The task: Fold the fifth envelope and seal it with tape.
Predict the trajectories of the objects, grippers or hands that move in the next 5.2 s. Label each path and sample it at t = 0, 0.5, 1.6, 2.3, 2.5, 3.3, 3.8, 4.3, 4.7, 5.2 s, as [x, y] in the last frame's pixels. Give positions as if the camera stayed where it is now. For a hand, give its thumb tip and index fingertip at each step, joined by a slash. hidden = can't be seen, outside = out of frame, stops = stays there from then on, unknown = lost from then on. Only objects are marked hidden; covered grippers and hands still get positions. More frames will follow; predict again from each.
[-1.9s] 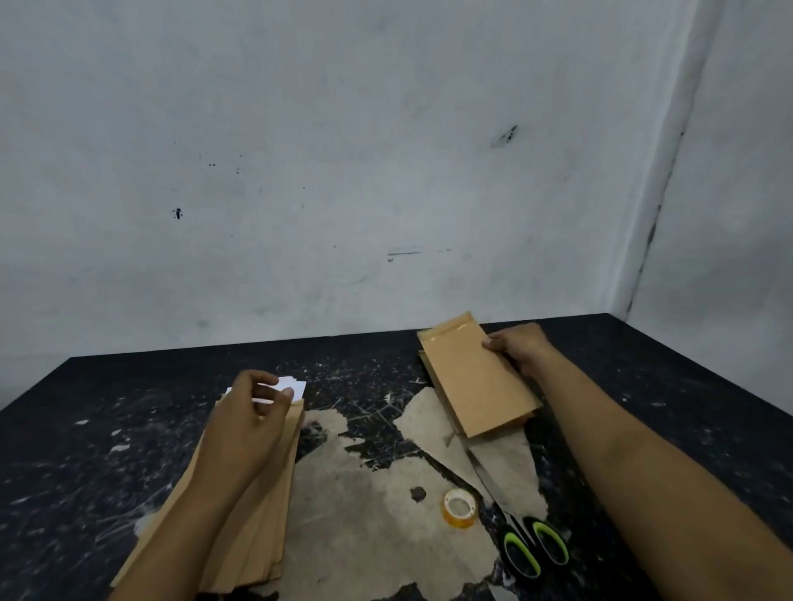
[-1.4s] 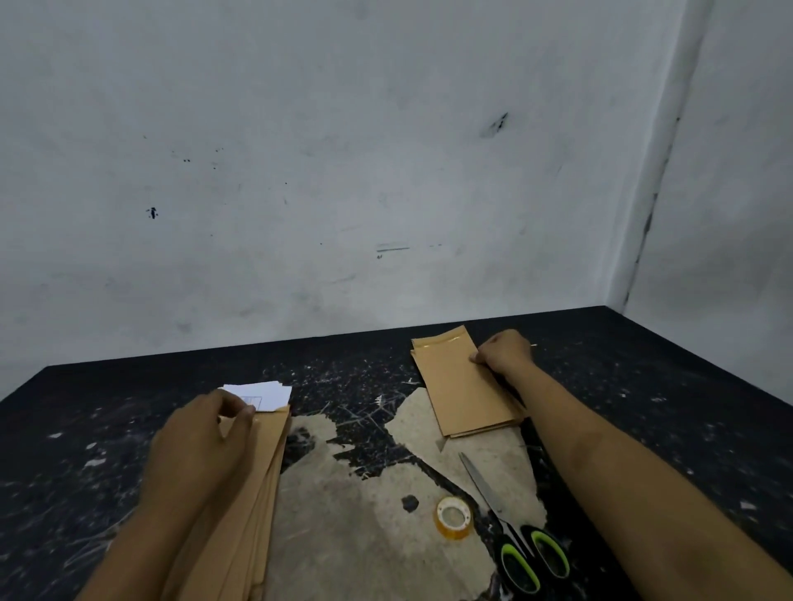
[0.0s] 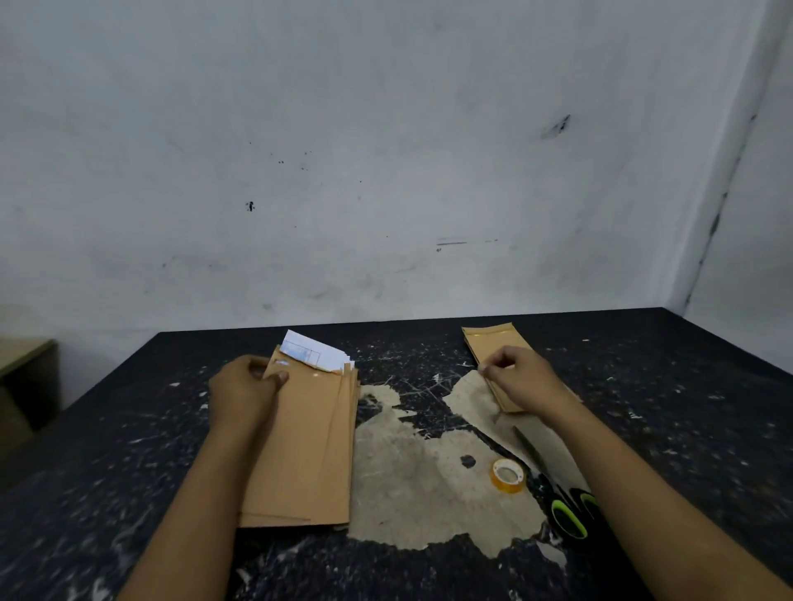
brown envelope: [295, 440] [329, 444] [369, 479] [390, 472] [391, 476] [393, 479] [389, 485] [417, 446] [427, 426] [425, 422]
white folded paper: [315, 353] [390, 347] [443, 394] [474, 407] hidden hidden hidden hidden hidden hidden
left hand: [283, 372]/[274, 369] [347, 363]/[342, 360] [404, 389]/[403, 390] [408, 432]/[406, 418] [410, 432]/[408, 419] [418, 430]/[420, 427] [414, 440]/[415, 434] [448, 471]/[420, 367] [450, 467]/[428, 358] [442, 463]/[427, 359]
right hand: [482, 364]/[483, 371] [441, 376]/[439, 373] [413, 422]/[428, 395] [437, 420]/[446, 427] [436, 423]/[453, 439] [437, 421]/[446, 423] [439, 429]/[448, 429] [447, 394]/[457, 406] [447, 384]/[458, 400] [448, 391]/[479, 406]

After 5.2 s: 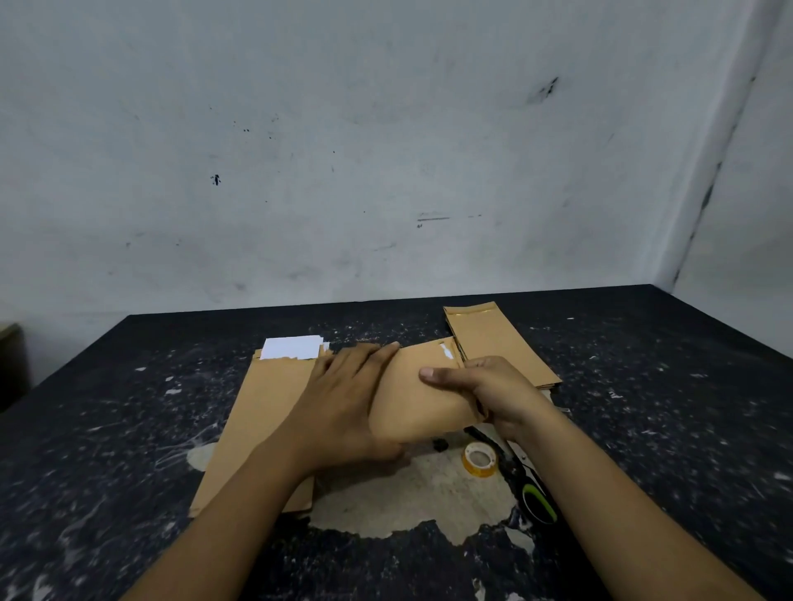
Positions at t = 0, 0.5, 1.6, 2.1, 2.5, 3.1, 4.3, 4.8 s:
brown envelope: [390, 406] [392, 407] [393, 445] [400, 481] [408, 495] [412, 497] [397, 514] [397, 514]
yellow tape roll: [480, 459] [480, 459] [480, 459] [480, 459] [480, 459] [480, 459] [455, 436] [412, 392]
left hand: [410, 448]/[397, 340] [414, 449]/[402, 339] [388, 373]/[386, 372] [382, 373]/[396, 359] [381, 382]/[388, 373] [381, 389]/[385, 373] [421, 421]/[430, 403] [419, 403]/[414, 389]
right hand: [418, 374]/[449, 389] [423, 373]/[445, 385] [444, 365]/[444, 341] [433, 381]/[429, 373] [421, 374]/[415, 377] [432, 397]/[432, 392] [474, 439]/[460, 427] [430, 391]/[429, 387]

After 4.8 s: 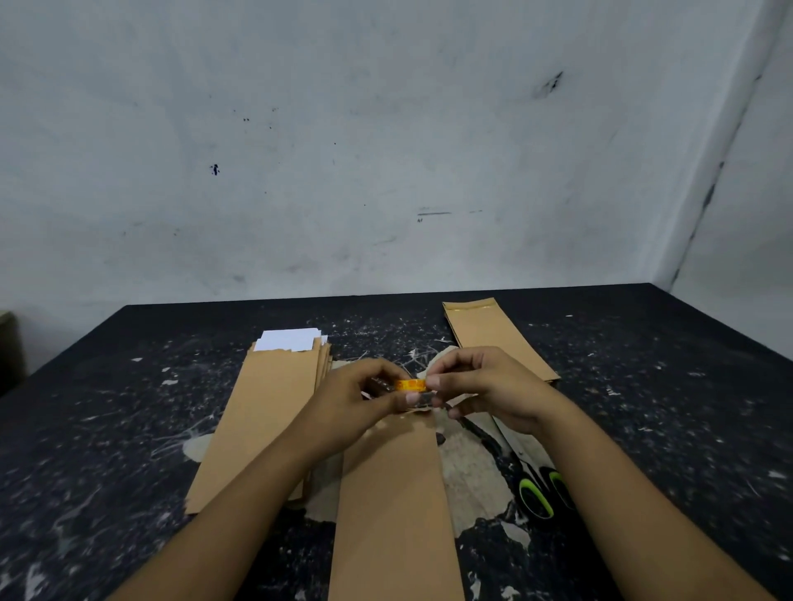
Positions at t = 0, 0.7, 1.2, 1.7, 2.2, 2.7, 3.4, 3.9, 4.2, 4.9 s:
yellow tape roll: [410, 385] [406, 396] [397, 406] [388, 417] [380, 426] [378, 423] [372, 416] [385, 429] [386, 434] [392, 435]
green and black scissors: [522, 467] [522, 467] [522, 467] [522, 467] [525, 470] [530, 479] [471, 424] [464, 420] [470, 426] [521, 456]
left hand: [417, 397]/[412, 383] [406, 394]/[395, 414] [400, 396]/[391, 383] [404, 414]/[430, 397] [394, 403]/[408, 375] [391, 401]/[402, 367] [383, 394]/[390, 362] [398, 404]/[409, 370] [403, 410]/[412, 369] [408, 409]/[417, 370]
right hand: [429, 385]/[427, 381] [467, 376]/[463, 375] [474, 375]/[468, 376] [468, 387]/[468, 389] [510, 478]/[510, 444] [546, 502]/[541, 464] [507, 452]/[475, 429] [489, 442]/[463, 422] [501, 442]/[473, 427] [529, 487]/[535, 457]

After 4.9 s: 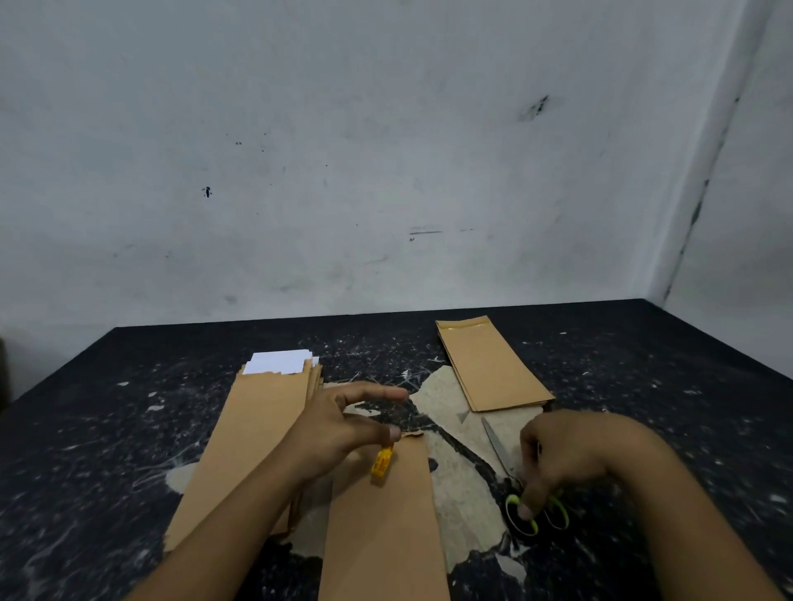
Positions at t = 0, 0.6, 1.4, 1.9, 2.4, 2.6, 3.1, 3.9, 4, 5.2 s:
yellow tape roll: [382, 462] [396, 436] [411, 432] [463, 469] [484, 487] stops
strip of clear tape: [400, 411] [403, 386] [383, 389] [365, 379] [407, 402] [406, 403] [398, 424] [380, 417] [382, 423] [383, 435]
left hand: [399, 435]/[407, 394] [402, 411]/[404, 369] [408, 416]/[392, 365] [364, 384]/[360, 369] [402, 413]/[396, 392] [402, 411]/[397, 395] [380, 422]/[385, 414] [350, 421]/[356, 410] [350, 428]/[355, 419] [362, 433]/[354, 422]
right hand: [523, 517]/[530, 483] [405, 448]/[412, 411] [400, 455]/[413, 424] [463, 498]/[459, 449] [425, 420]/[422, 419] [416, 422]/[408, 429] [423, 423]/[417, 416] [415, 420]/[409, 407] [416, 423]/[414, 405] [405, 436]/[428, 420]

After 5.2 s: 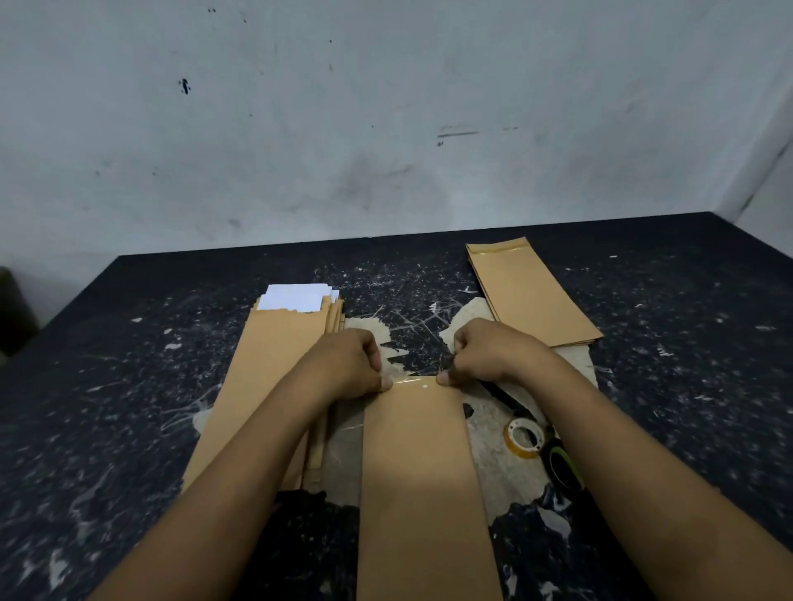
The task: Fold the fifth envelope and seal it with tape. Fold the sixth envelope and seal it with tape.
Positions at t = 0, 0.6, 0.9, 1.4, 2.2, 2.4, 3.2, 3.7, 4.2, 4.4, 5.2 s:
brown envelope: [423, 486] [435, 480] [447, 466] [447, 462] [492, 295] [522, 273] [531, 290] stops
brown envelope: [256, 382] [256, 382] [256, 382] [256, 382] [256, 382] [256, 382] [277, 391] [247, 406] [231, 405] [224, 406] [349, 458]
white folded paper: [295, 297] [295, 297] [295, 297] [295, 297] [295, 297] [295, 297] [292, 299] [294, 299] [282, 293] [282, 276] [432, 304]
strip of clear tape: [414, 382] [414, 368] [414, 349] [424, 348] [452, 221] [489, 222] [493, 247] stops
left hand: [390, 377]/[381, 364] [400, 373]/[392, 348] [402, 354]/[382, 324] [390, 350]/[367, 325] [338, 292]/[333, 296] [329, 296]/[327, 306] [314, 334]/[254, 308] [285, 333]/[239, 299] [252, 318]/[240, 314] [242, 292]/[241, 290] [386, 322]/[394, 329]
right hand: [436, 378]/[461, 364] [409, 364]/[418, 371] [421, 351]/[423, 340] [456, 346]/[456, 319] [506, 269]/[502, 267] [531, 256]/[535, 252] [543, 267]/[552, 264] [478, 309]/[481, 309] [448, 352]/[451, 349] [446, 346]/[448, 345] [437, 317]/[440, 314]

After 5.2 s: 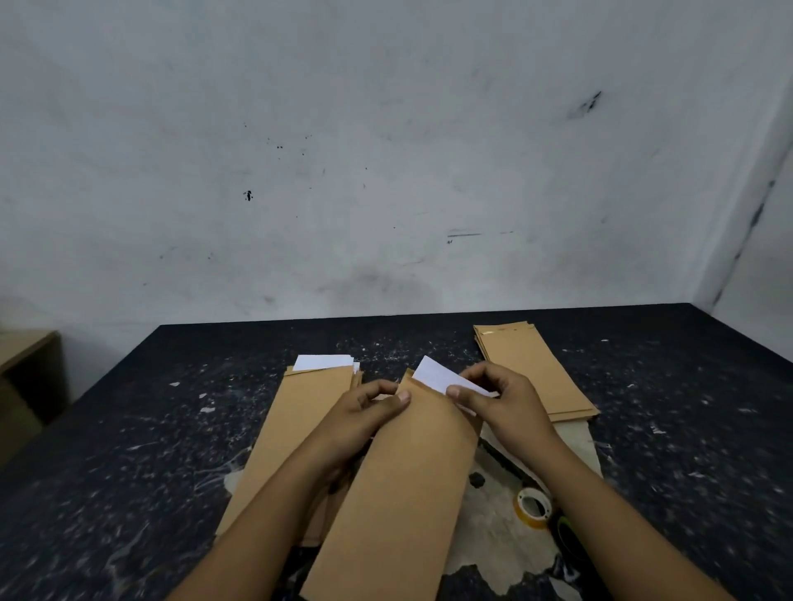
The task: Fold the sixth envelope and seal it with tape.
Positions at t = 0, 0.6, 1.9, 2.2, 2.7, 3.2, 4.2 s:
brown envelope: [399, 491] [391, 490] [404, 495] [412, 500] [431, 520] [439, 524] [443, 544]
white folded paper: [446, 378] [438, 397] hidden hidden hidden hidden hidden
left hand: [408, 392]/[414, 398] [403, 389]/[413, 392] [420, 438]/[423, 425] [422, 427]/[424, 420] [414, 423]/[422, 409] [417, 419]/[421, 403] [420, 442]/[422, 424]
right hand: [451, 389]/[454, 387] [427, 415]/[441, 400] [447, 424]/[467, 431] [450, 420]/[456, 421] [456, 411]/[453, 414] [455, 414]/[455, 421] [457, 450]/[451, 435]

